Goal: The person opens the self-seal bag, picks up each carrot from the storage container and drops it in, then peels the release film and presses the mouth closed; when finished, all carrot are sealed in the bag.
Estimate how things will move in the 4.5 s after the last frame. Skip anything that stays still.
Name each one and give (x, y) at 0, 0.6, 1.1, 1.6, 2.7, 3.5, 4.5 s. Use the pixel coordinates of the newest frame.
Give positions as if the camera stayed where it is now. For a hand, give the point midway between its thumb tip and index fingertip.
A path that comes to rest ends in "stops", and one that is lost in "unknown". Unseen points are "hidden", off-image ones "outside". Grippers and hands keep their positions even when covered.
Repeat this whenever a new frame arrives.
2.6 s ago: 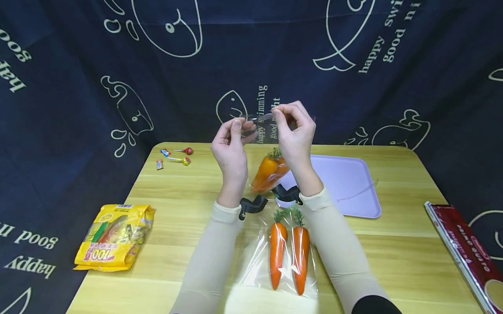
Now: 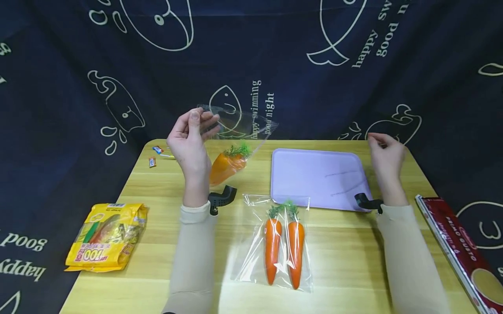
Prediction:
clear bag with two short orange carrots: (233, 153) (265, 158) (281, 160) (278, 161) (277, 167) (278, 166) (277, 157)
left hand: (204, 109) (233, 113) (256, 121) (253, 125) (247, 137) (252, 139) (275, 132)
right hand: (371, 136) (295, 137) (307, 133) (307, 132) (309, 145) (307, 143) (294, 133)

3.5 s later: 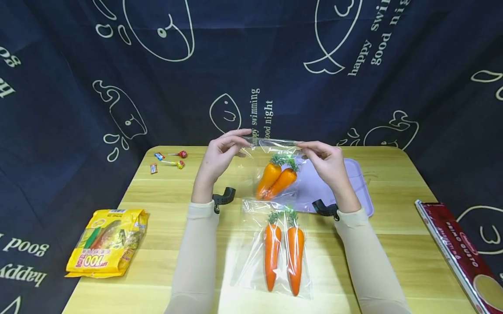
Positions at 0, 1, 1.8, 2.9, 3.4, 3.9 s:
clear bag with two short orange carrots: (276, 171) (275, 162) (275, 166) (285, 171) (325, 190) (332, 227)
left hand: (250, 145) (273, 137) (260, 134) (260, 141) (259, 164) (261, 198)
right hand: (304, 148) (291, 138) (295, 136) (314, 137) (364, 152) (361, 187)

